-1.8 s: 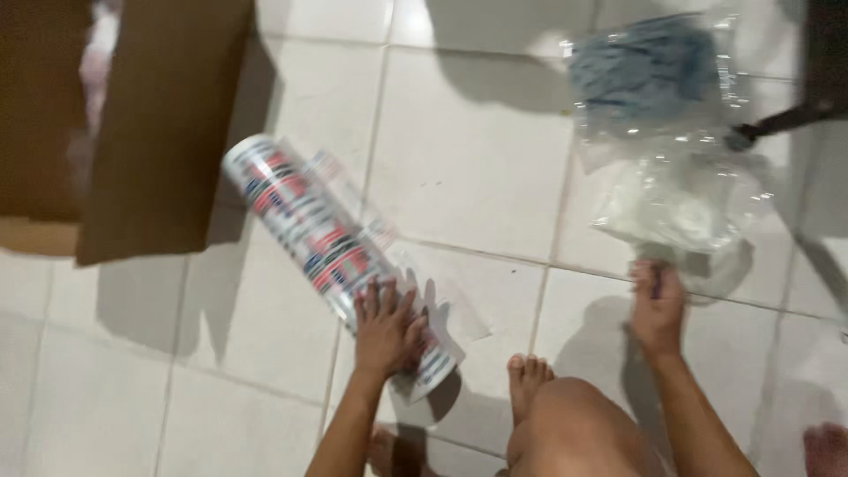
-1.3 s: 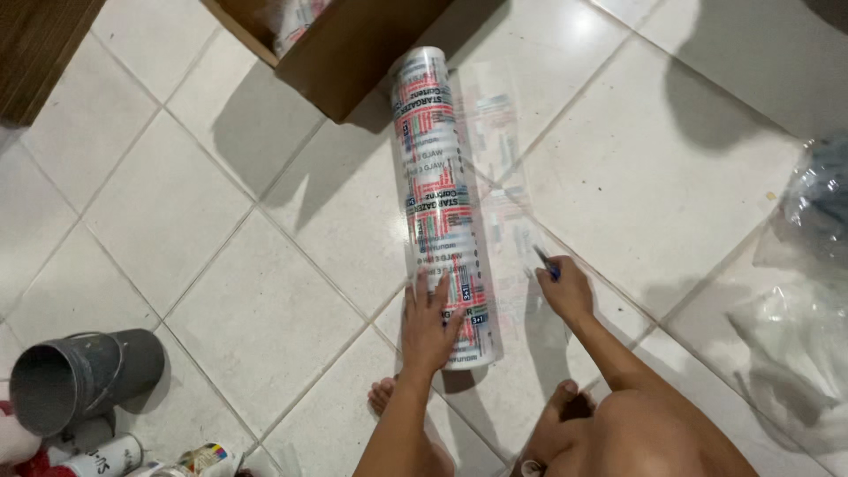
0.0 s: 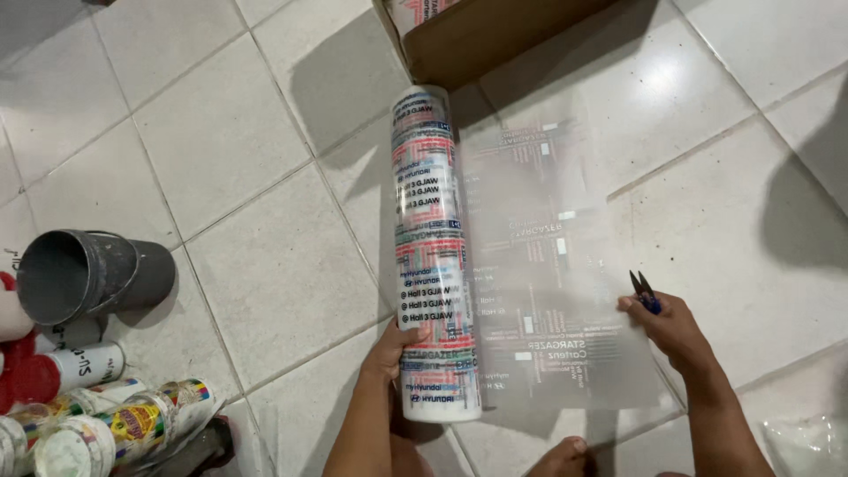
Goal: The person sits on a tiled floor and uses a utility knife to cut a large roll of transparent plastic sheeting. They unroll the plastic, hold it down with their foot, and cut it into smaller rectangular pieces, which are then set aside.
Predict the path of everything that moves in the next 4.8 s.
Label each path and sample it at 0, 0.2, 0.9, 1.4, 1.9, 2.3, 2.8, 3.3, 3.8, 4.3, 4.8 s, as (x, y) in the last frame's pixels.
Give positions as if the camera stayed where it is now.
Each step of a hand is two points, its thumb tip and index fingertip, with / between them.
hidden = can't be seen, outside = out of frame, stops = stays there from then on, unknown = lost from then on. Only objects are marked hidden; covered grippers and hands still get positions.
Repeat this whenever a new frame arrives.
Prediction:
roll of printed transparent plastic: (432, 252) (431, 246) (409, 244) (364, 243) (349, 266) (383, 272) (384, 254) (375, 327) (377, 266) (375, 275) (362, 323)
small blue-handled snips: (645, 294) (617, 293) (614, 291) (615, 289) (654, 257) (682, 242) (776, 144) (746, 233) (700, 365) (740, 318) (738, 298)
left hand: (430, 335)/(436, 311) (435, 328)/(409, 293) (441, 345)/(388, 294) (409, 339)/(350, 329) (372, 367)/(358, 343) (416, 379)/(397, 354) (377, 306)/(353, 283) (238, 336)/(285, 306) (436, 377)/(364, 365) (425, 388)/(360, 364) (231, 288)/(261, 270)
right hand: (622, 300)/(620, 308) (596, 301)/(596, 313) (593, 296)/(604, 312) (593, 293)/(605, 309) (633, 268)/(633, 275) (664, 258)/(687, 269) (750, 152)/(756, 162) unknown

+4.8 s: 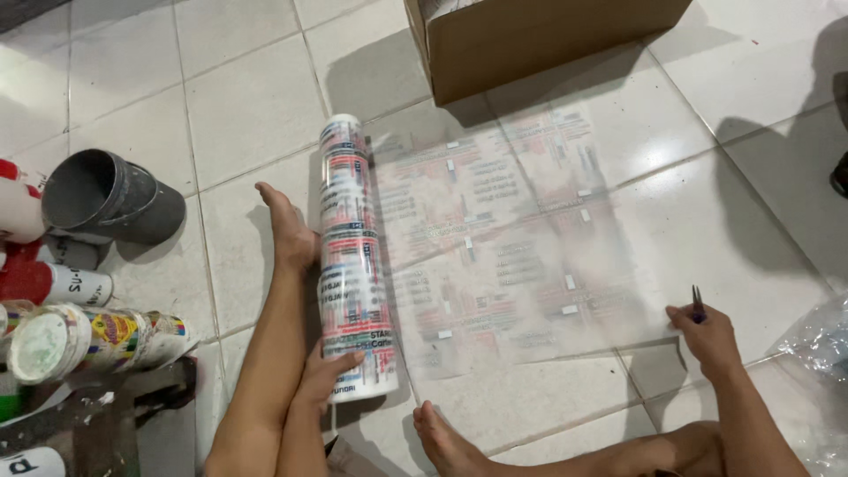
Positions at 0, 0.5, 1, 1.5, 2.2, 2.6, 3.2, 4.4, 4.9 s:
roll of printed transparent plastic: (352, 257) (356, 265) (367, 253) (339, 265) (328, 253) stops
small blue-handled snips: (697, 306) (697, 314) (753, 302) (751, 303) (701, 347) (591, 403) (523, 410) (500, 395) (498, 391)
left hand: (251, 185)/(274, 199) (249, 186)/(279, 205) (212, 207)/(260, 214) (152, 257)/(185, 233) (182, 222)/(205, 217) (192, 216)/(203, 210) (192, 214)/(195, 207) (187, 218)/(184, 210) (192, 220)/(199, 213)
right hand: (668, 310)/(673, 318) (670, 320)/(676, 330) (715, 299)/(721, 309) (712, 300)/(718, 311) (667, 349)/(691, 342) (593, 402)/(579, 398) (525, 409)/(509, 414) (504, 399)/(488, 411) (501, 398)/(486, 411)

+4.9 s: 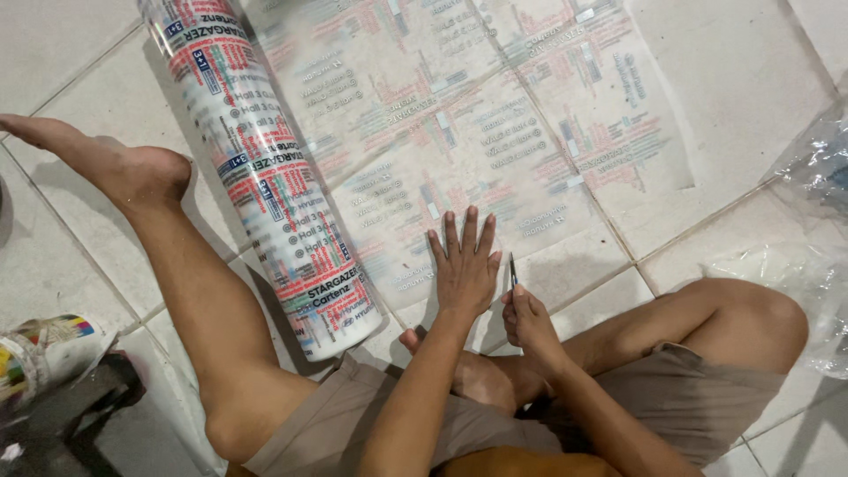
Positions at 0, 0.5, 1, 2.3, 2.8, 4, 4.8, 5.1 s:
small blue-handled snips: (513, 278) (511, 276) (509, 260) (517, 241) (537, 223) (526, 187) (540, 171) (552, 161)
left hand: outside/(19, 137) (497, 255)/(491, 218) (498, 254)/(492, 218) (499, 257)/(493, 219) (502, 255)/(493, 217) (519, 234)/(514, 192) (522, 235)/(517, 193) (525, 232)/(514, 193)
right hand: (518, 284)/(504, 302) (517, 285)/(500, 302) (516, 269)/(497, 284) (524, 244)/(506, 252) (544, 223)/(528, 242) (531, 190)/(510, 203) (547, 178)/(528, 181) (560, 164)/(542, 182)

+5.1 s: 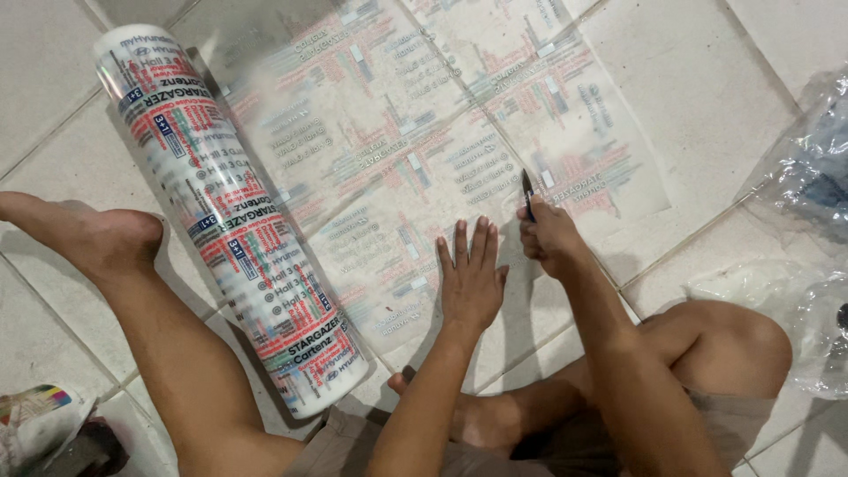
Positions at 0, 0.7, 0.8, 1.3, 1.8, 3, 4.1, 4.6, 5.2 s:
small blue-handled snips: (527, 193) (528, 172) (525, 163) (519, 140) (512, 133) (448, 109) (404, 101) (386, 79) (382, 71)
left hand: (506, 266)/(492, 228) (523, 233)/(516, 191) (527, 235)/(516, 190) (531, 235)/(521, 190) (549, 219)/(532, 170) (551, 214)/(533, 172) (423, 174)/(393, 138) (421, 176)/(389, 136) (418, 181)/(391, 140)
right hand: (535, 196)/(519, 215) (538, 173)/(528, 200) (537, 164)/(528, 192) (529, 134)/(538, 165) (528, 124)/(545, 150) (465, 107)/(484, 129) (418, 109)/(415, 134) (396, 84)/(382, 113) (390, 75)/(370, 91)

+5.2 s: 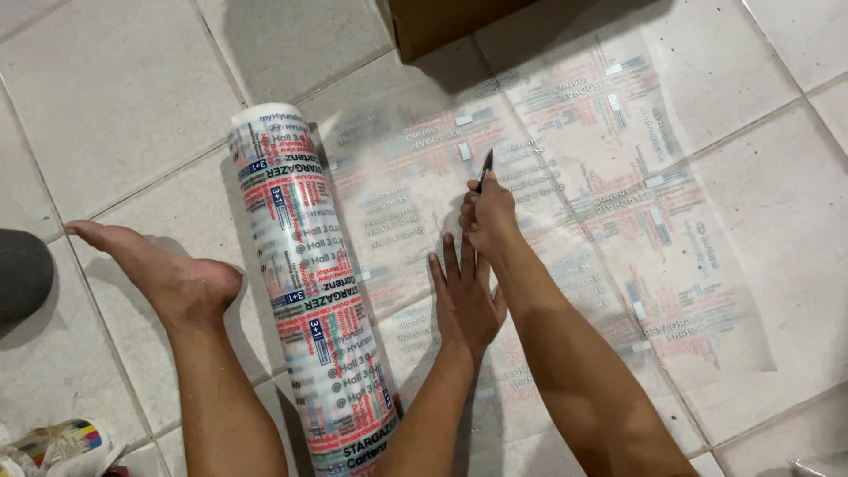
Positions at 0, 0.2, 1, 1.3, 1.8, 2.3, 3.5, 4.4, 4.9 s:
small blue-handled snips: (485, 170) (484, 167) (492, 157) (495, 155) (511, 146) (521, 149) (508, 114) (489, 109) (469, 102)
left hand: (502, 281)/(483, 238) (496, 287)/(482, 241) (496, 288)/(484, 242) (488, 291)/(482, 239) (511, 279)/(486, 236) (566, 255)/(534, 211) (602, 261)/(578, 211) stops
right hand: (492, 174)/(470, 185) (490, 173)/(467, 180) (496, 162)/(475, 162) (498, 162)/(480, 157) (521, 152)/(499, 158) (529, 147)/(513, 164) (527, 118)/(529, 143) (505, 109)/(521, 119) (487, 109)/(492, 134)

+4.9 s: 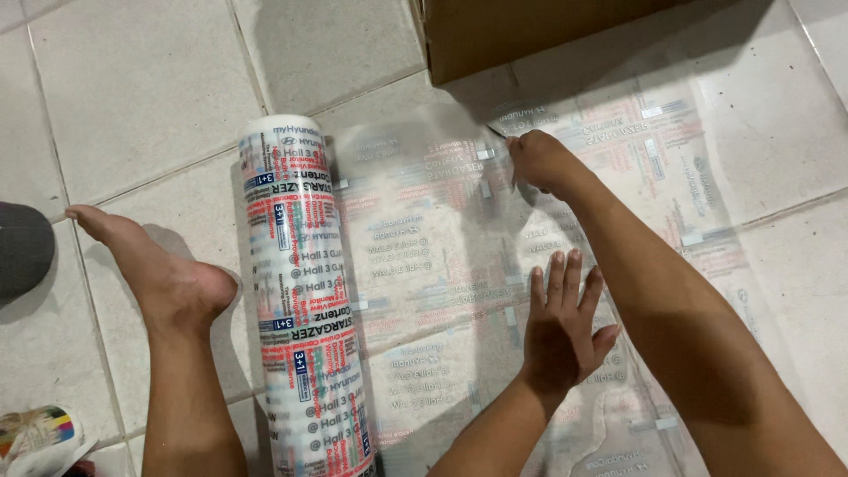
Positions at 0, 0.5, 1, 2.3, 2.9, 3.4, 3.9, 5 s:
roll of printed transparent plastic: (306, 323) (306, 323) (306, 323) (331, 323) (317, 309) (315, 336) (319, 330) (329, 322)
small blue-handled snips: (500, 134) (488, 107) (641, 411) (634, 362) (618, 362) (695, 338) (721, 339) outside
cut piece of printed plastic sheet: hidden hidden (690, 278) outside stops
left hand: (619, 328)/(598, 271) (615, 323)/(594, 264) (503, 385)/(472, 329) outside/(295, 440) (394, 466)/(321, 430) outside/(274, 446) outside/(287, 458) outside
right hand: (517, 145)/(519, 169) (503, 126)/(497, 135) (654, 414)/(651, 375) (616, 377)/(616, 380) (596, 376)/(600, 381) (671, 357)/(676, 360) (696, 356)/(701, 362) outside

